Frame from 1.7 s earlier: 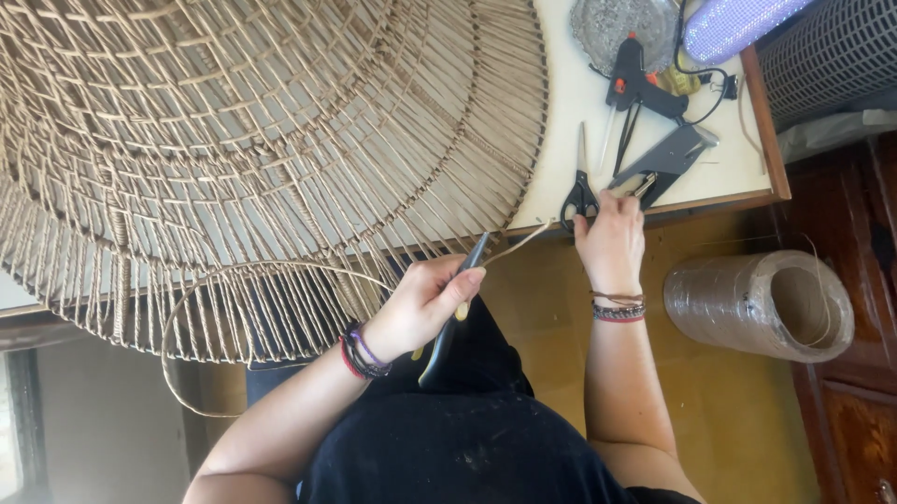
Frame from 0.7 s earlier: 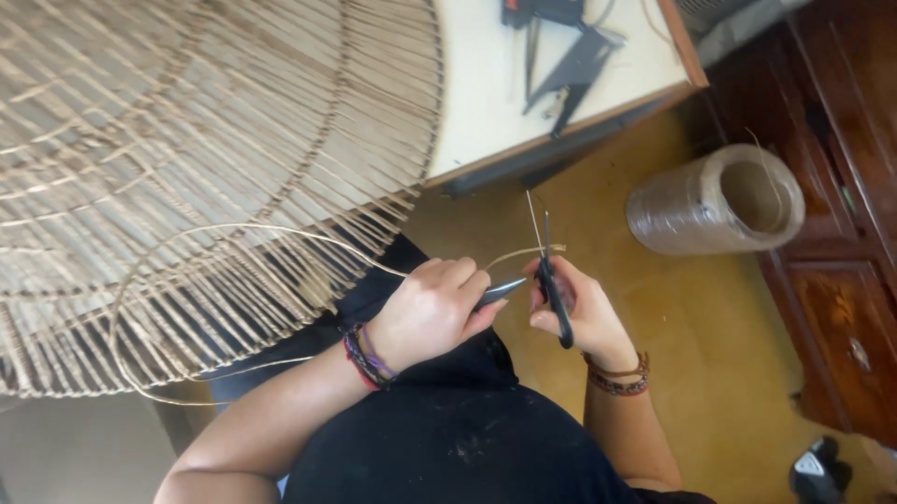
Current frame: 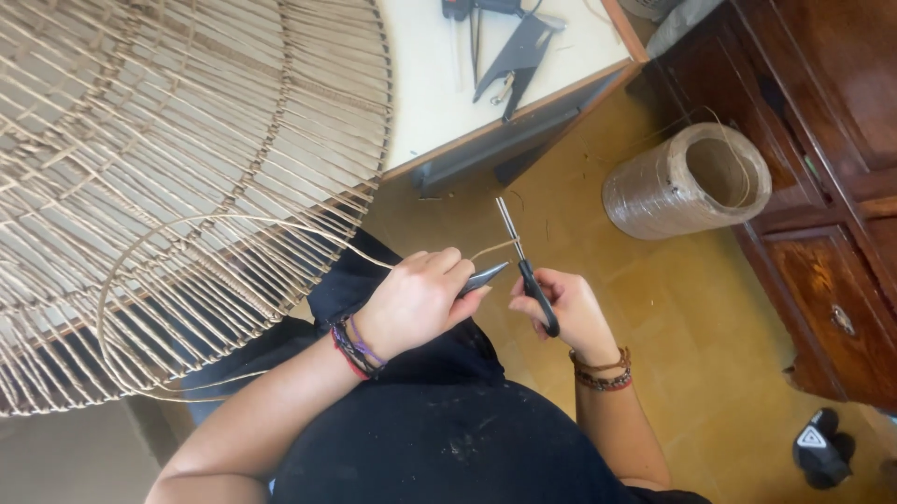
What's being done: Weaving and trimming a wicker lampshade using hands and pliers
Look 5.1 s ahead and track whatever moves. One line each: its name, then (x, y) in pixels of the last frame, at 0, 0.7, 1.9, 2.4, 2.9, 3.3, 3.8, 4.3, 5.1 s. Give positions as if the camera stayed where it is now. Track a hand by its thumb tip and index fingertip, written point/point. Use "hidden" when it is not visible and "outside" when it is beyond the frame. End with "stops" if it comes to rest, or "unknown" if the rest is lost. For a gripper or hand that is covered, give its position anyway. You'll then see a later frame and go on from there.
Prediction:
black-handled scissors: (526, 270) (444, 130) (430, 103) stops
yellow and black needle-nose pliers: (474, 281) (349, 260) (133, 316) (190, 287) (185, 299) (151, 286) (303, 257) (203, 279) (275, 256)
long tan wicker strand: (189, 220) (42, 305) outside outside outside outside outside outside outside
woven wicker lampshade: (161, 161) (161, 161) (161, 161) (17, 162) (45, 167) (60, 159) (50, 158) (53, 155) (56, 162)
left hand: (482, 289)/(463, 286) (360, 257)/(356, 276) outside outside (30, 288)/(48, 307) (59, 277)/(60, 294) (105, 294)/(70, 261) (73, 276)/(81, 286) (115, 263)/(118, 260)
right hand: (508, 302)/(516, 296) (450, 150)/(459, 141) (174, 359)/(136, 354) (220, 307)/(212, 288) (223, 335)/(191, 337) (191, 311)/(167, 324) (329, 277)/(310, 252) (224, 305)/(209, 310) (298, 278)/(280, 265)

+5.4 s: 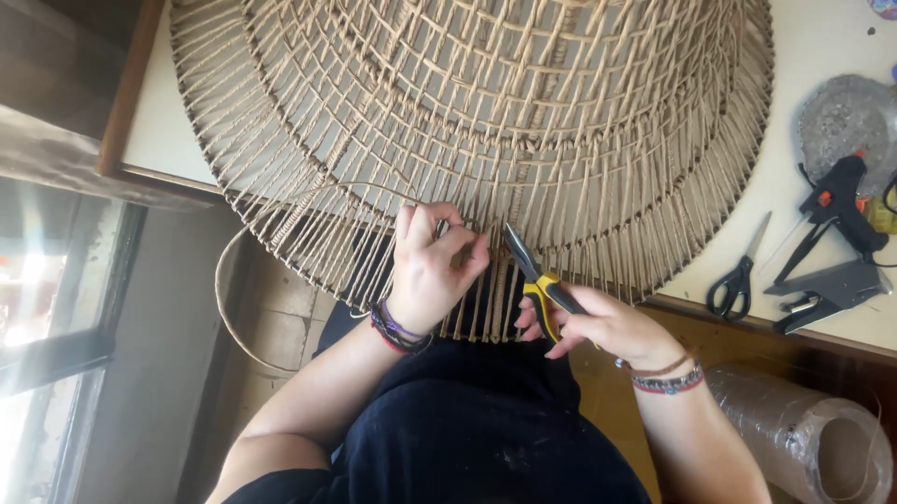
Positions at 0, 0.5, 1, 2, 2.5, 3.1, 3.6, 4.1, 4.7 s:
yellow and black needle-nose pliers: (540, 284) (609, 306) (577, 287) (610, 280) (617, 256) (679, 232) (572, 303) (527, 313) (663, 305)
long tan wicker strand: (231, 241) (241, 241) (262, 244) (304, 256) (310, 246) (320, 298) (137, 122) (171, 178) (216, 157)
woven wicker lampshade: (484, 119) (484, 117) (488, 121) (509, 119) (510, 116) (511, 117) (516, 139) (503, 145) (491, 142)
left hand: (481, 235)/(468, 248) (498, 258)/(465, 238) (524, 236)/(512, 249) (558, 235)/(542, 246) (566, 246)/(548, 232) (503, 240)/(418, 178) (449, 252)/(439, 194) (476, 265)/(464, 271) (482, 285)/(447, 255)
right hand: (559, 331)/(526, 310) (617, 345)/(618, 314) (597, 335)/(559, 306) (629, 319)/(592, 299) (635, 292)/(628, 260) (662, 263)/(676, 237) (580, 333)/(572, 319) (546, 364)/(511, 340) (658, 336)/(668, 319)

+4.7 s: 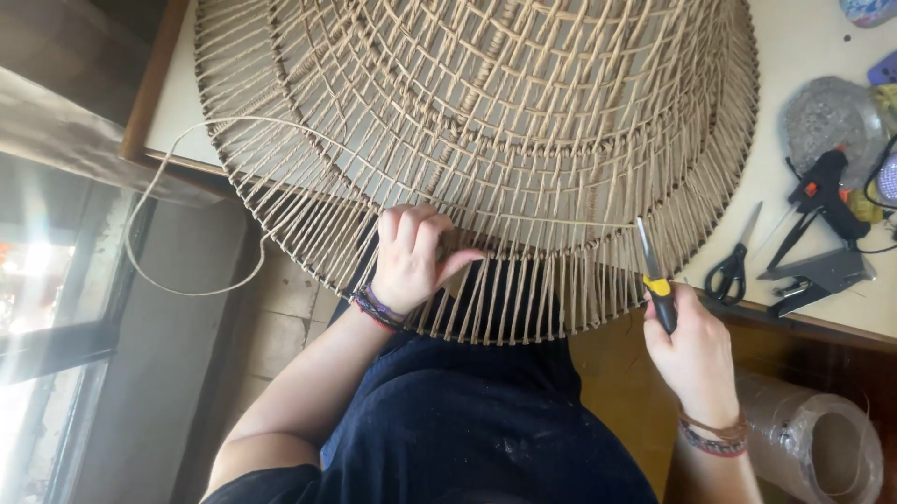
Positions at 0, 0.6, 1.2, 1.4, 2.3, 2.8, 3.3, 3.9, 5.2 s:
yellow and black needle-nose pliers: (656, 283) (507, 290) (432, 250) (437, 251) (439, 246) (381, 262) (327, 225) (231, 238) (321, 256)
long tan wicker strand: (238, 119) (250, 141) (512, 222) (481, 218) (515, 217) (480, 222) (443, 215) (428, 201) (442, 214)
left hand: (482, 256)/(449, 227) (508, 278)/(528, 271) (448, 256)/(436, 247) (453, 257)/(438, 248) (455, 254)/(434, 246) (408, 256)/(404, 267) (352, 210)/(323, 186) (272, 196)/(291, 145) (321, 220)/(325, 165)
right hand: (652, 312)/(662, 297) (510, 312)/(529, 277) (672, 243)/(684, 247) (564, 232)/(581, 236) (625, 250)/(637, 251) (606, 252)/(618, 250) (568, 224)/(574, 239) (554, 231)/(561, 269) (542, 219)/(569, 244)

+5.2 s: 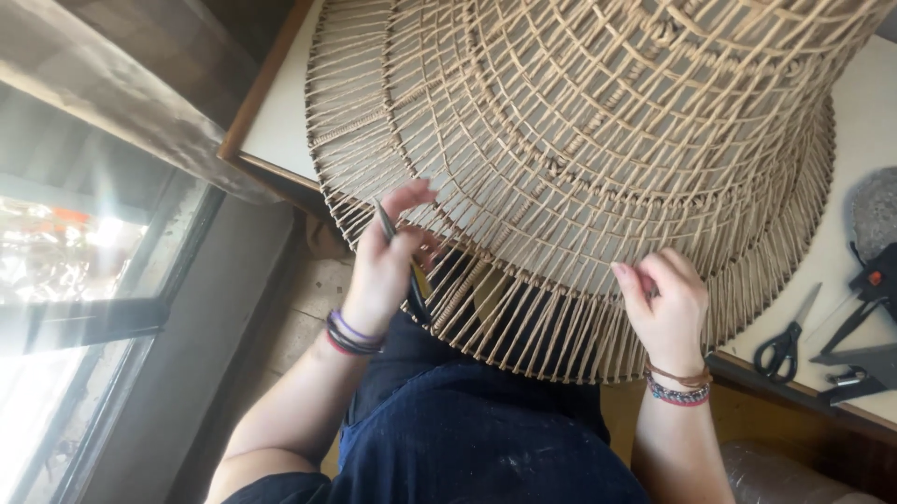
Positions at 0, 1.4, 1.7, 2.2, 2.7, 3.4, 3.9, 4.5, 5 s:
yellow and black needle-nose pliers: (409, 269) (416, 257) (409, 271) (432, 225) (471, 244) (519, 325) (482, 341) (458, 304) (464, 299)
long tan wicker strand: (533, 245) (560, 243) (556, 246) (573, 241) (560, 235) (629, 324) (510, 380) (503, 376) (432, 374)
left hand: (415, 235)/(427, 185) (423, 238)/(437, 191) (414, 241)/(421, 187) (462, 219)/(412, 165) (496, 227)/(511, 184) (546, 302)/(579, 279) (512, 342)/(525, 317) (461, 307)/(479, 296) (480, 297)/(490, 280)
right hand: (617, 261)/(640, 288) (649, 258)/(660, 299) (654, 253)/(651, 292) (672, 277)/(684, 275) (636, 288)/(631, 280) (675, 373)/(673, 370) (593, 358)/(597, 356) (589, 332)/(587, 327) (594, 313)/(594, 306)

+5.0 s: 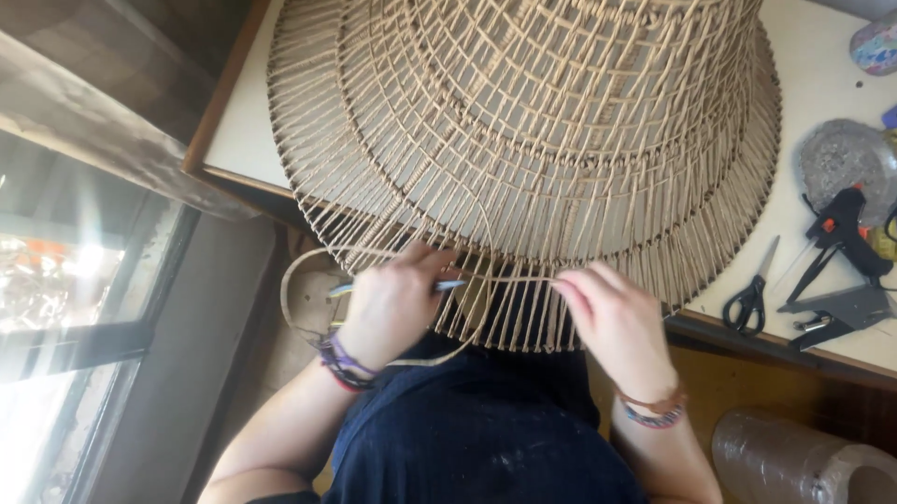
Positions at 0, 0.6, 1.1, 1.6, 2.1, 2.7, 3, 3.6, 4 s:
yellow and black needle-nose pliers: (432, 287) (453, 281) (534, 283) (507, 269) (515, 264) (559, 313) (542, 288) (543, 280) (597, 315)
long tan wicker strand: (406, 363) (303, 269) (241, 235) (287, 175) (289, 169) (309, 193) (320, 169) (314, 147) (316, 180)
left hand: (446, 283)/(456, 266) (467, 226)/(487, 225) (456, 214)/(451, 212) (464, 212)/(458, 216) (465, 212)/(463, 207) (520, 248)/(508, 246) (506, 231)/(494, 233) (508, 231)/(496, 229) (539, 260)/(549, 222)
right hand: (559, 289)/(559, 282) (454, 323)/(471, 281) (546, 338)/(515, 315) (516, 323)/(487, 296) (524, 313)/(504, 298) (566, 360)/(547, 329) (557, 338)/(526, 314) (563, 320)/(538, 314) (605, 341)/(612, 318)

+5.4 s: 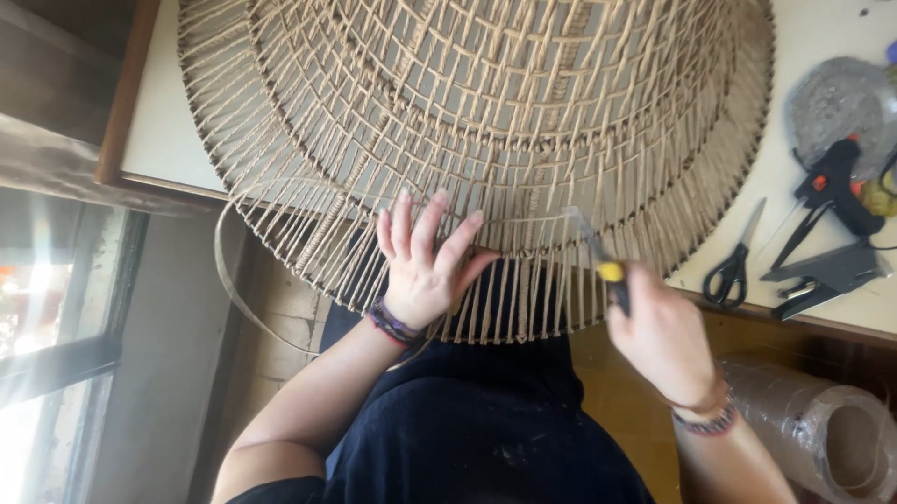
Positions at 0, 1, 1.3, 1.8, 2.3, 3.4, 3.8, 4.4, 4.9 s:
yellow and black needle-nose pliers: (608, 269) (564, 273) (556, 263) (644, 274) (623, 268) (493, 298) (495, 278) (524, 297) (527, 272)
long tan wicker strand: (224, 210) (256, 193) (247, 186) (254, 214) (253, 210) (164, 140) (172, 136) (175, 139) (183, 134)
woven wicker lampshade: (484, 119) (505, 122) (500, 123) (492, 122) (504, 123) (455, 122) (455, 120) (462, 123) (466, 118)
left hand: (497, 249)/(482, 210) (509, 235)/(499, 246) (515, 231)/(497, 237) (522, 247)/(491, 236) (494, 260)/(421, 178) (437, 249)/(426, 256) (444, 240)/(429, 240) (473, 240)/(462, 250) (492, 254)/(458, 228)
right hand: (617, 302)/(622, 268) (600, 315)/(560, 312) (592, 304)/(553, 290) (637, 310)/(639, 290) (624, 301)/(629, 265) (509, 345)/(478, 319) (517, 324)/(495, 296) (544, 347)/(515, 314) (550, 305)/(539, 280)

